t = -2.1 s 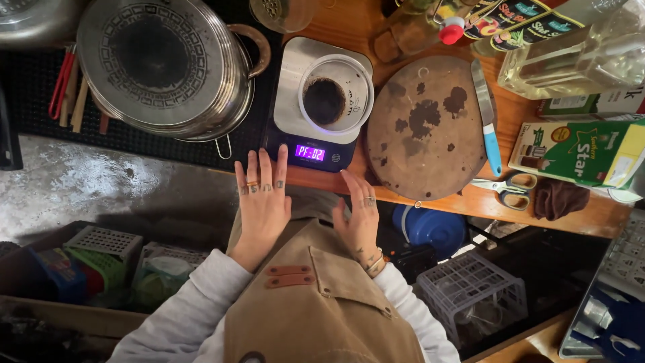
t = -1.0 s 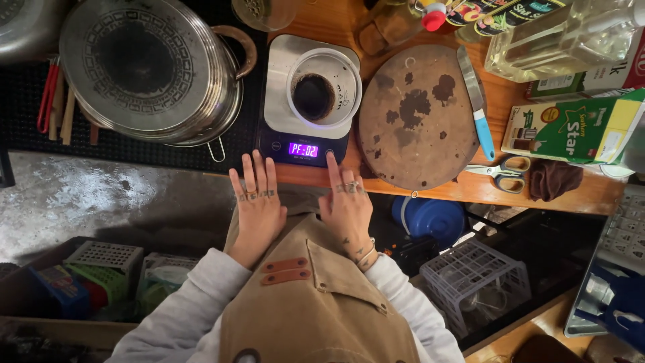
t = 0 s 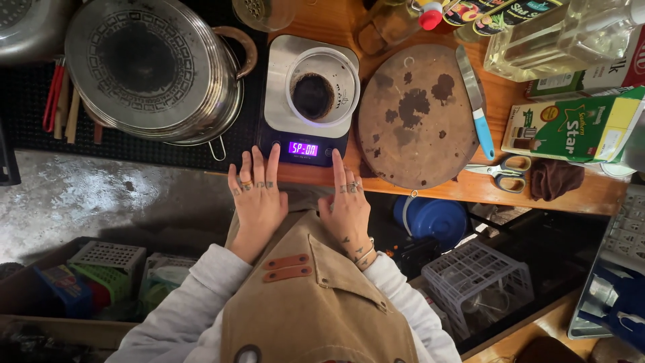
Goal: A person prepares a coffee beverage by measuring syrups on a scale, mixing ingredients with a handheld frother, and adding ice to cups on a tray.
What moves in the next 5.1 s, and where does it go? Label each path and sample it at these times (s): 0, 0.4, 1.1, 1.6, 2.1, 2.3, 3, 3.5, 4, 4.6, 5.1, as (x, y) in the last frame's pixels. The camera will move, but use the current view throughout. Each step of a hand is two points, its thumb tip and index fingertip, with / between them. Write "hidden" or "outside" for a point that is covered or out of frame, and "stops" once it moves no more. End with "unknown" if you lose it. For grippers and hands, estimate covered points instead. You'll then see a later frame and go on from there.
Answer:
green condensed milk carton: (571, 130) (571, 130) (571, 130) (571, 130) (571, 130) (571, 130) (571, 130) (571, 130) (571, 130) (578, 152) (535, 156)
left hand: (273, 194)/(277, 146) (270, 194)/(267, 151) (274, 199)/(265, 154) (277, 194)/(267, 155) (276, 194)/(267, 154) (280, 197)/(268, 155) (277, 195)/(270, 155) (276, 195)/(269, 154) (278, 200)/(269, 156) stops
right hand: (332, 200)/(337, 153) (333, 200)/(340, 153) (330, 199)/(330, 154) (331, 200)/(340, 152) (328, 198)/(331, 151) (327, 200)/(331, 150) (329, 199)/(332, 151) (332, 203)/(339, 153) (553, 140)/(596, 159) (560, 151)/(632, 178) (529, 170)/(624, 110)

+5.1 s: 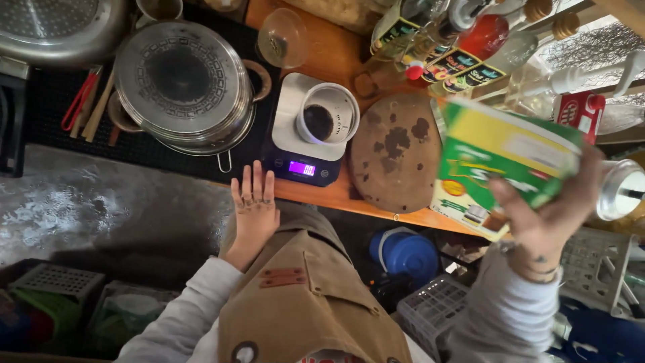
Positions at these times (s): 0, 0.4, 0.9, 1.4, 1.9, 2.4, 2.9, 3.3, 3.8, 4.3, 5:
clear plastic cup of coffee: (326, 115) (326, 115) (326, 115) (326, 115) (326, 115) (326, 115) (326, 115) (326, 115) (326, 115) (324, 120) (326, 165)
green condensed milk carton: (499, 166) (414, 140) (409, 134) (430, 129) (447, 127) (451, 124) (452, 123) (441, 124) (406, 151) (458, 184) (532, 173)
left hand: (271, 206)/(270, 173) (269, 205)/(273, 173) (267, 203)/(273, 173) (268, 203)/(273, 173) (266, 203)/(272, 172) (269, 205)/(274, 173) (268, 204)/(273, 172) (268, 203)/(274, 172) (272, 215)/(273, 171) (337, 160)/(287, 91) (352, 185)/(322, 140)
right hand: (495, 177)/(554, 133) (406, 150)/(432, 88) (399, 142)/(427, 72) (433, 141)/(463, 63) (447, 139)/(486, 52) (449, 134)/(493, 54) (451, 134)/(486, 59) (449, 142)/(486, 75) (405, 169)/(453, 133) (445, 192)/(501, 187) (512, 179)/(542, 178)

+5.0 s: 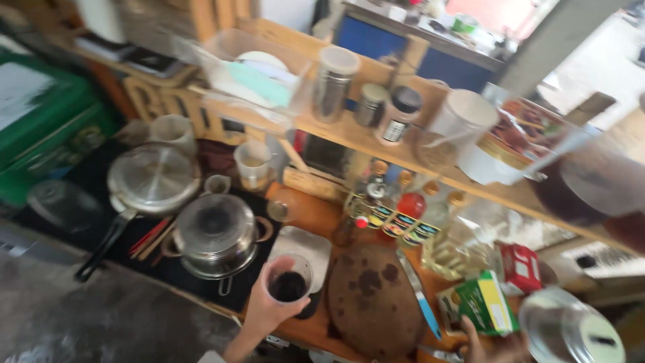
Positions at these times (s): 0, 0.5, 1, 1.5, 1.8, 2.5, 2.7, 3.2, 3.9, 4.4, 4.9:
clear plastic cup of coffee: (288, 280) (185, 313) (141, 305) (147, 295) (182, 292) (252, 301) (263, 304) (335, 317) (378, 314) stops
mint green handheld frother: (258, 85) (258, 85) (268, 85) (260, 56) (287, 275) (330, 309) (331, 310) (378, 343) (417, 342) (417, 332) (412, 336)
left hand: (308, 300)/(288, 261) (225, 318)/(192, 287) (188, 313)/(153, 277) (192, 307)/(162, 267) (222, 307)/(196, 265) (274, 334)/(264, 279) (281, 341)/(275, 283) (343, 350)/(341, 299) (385, 345)/(376, 300) (386, 343)/(366, 288) (384, 346)/(364, 290)
right hand: (471, 317)/(499, 317) (267, 74)/(270, 81) (268, 91)/(276, 82) (258, 74)/(257, 58) (293, 289)/(281, 262) (333, 304)/(342, 300) (357, 306)/(345, 301) (373, 349)/(384, 338) (403, 333)/(413, 332) (404, 323)/(412, 323) (400, 326)/(406, 328)

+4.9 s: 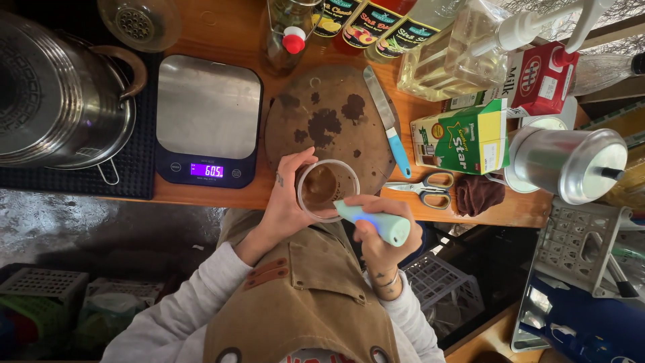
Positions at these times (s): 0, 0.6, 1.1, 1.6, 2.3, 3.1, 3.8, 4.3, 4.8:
mint green handheld frother: (374, 221) (380, 218) (376, 220) (371, 219) (374, 222) (381, 221) (374, 220) (371, 217) (364, 257)
left hand: (339, 215)/(312, 150) (341, 216)/(310, 147) (340, 216)/(310, 148) (340, 218)/(310, 147) (340, 215)/(310, 147) (323, 217)/(315, 147) (337, 218)/(309, 145) (343, 219)/(320, 146) (346, 197)/(324, 159)
right hand: (357, 217)/(367, 208) (360, 206)/(370, 205) (361, 209)/(369, 207) (353, 207)/(365, 205) (357, 208)/(366, 210) (368, 204)/(373, 208) (361, 206)/(367, 207) (359, 204)/(365, 204) (356, 267)/(366, 253)

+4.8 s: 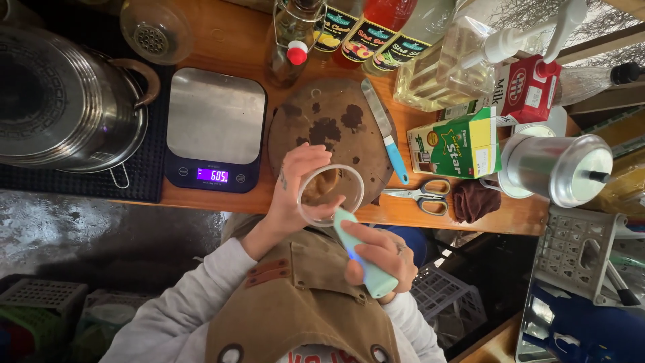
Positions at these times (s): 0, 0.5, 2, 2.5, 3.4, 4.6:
mint green handheld frother: (363, 252) (361, 251) (380, 242) (386, 240) (381, 244) (390, 240)
left hand: (345, 198)/(325, 162) (348, 203)/(327, 164) (345, 217)/(333, 163) (346, 216)/(337, 164) stops
right hand: (355, 262)/(364, 249) (351, 260)/(361, 248) (380, 248)/(379, 235) (384, 242)/(385, 229) (378, 245)/(383, 236) (390, 235)/(393, 232)

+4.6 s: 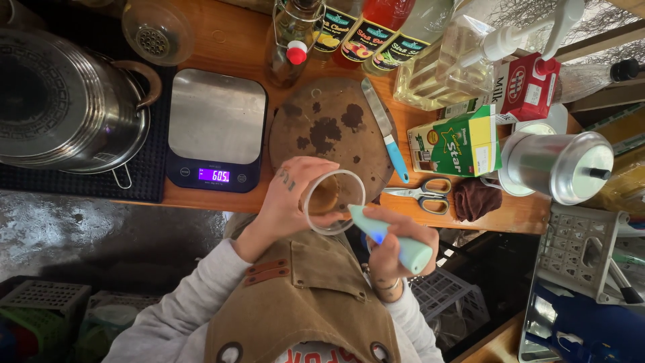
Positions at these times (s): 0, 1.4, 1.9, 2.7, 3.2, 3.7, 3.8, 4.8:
clear plastic cup of coffee: (332, 201) hidden hidden outside hidden hidden hidden outside

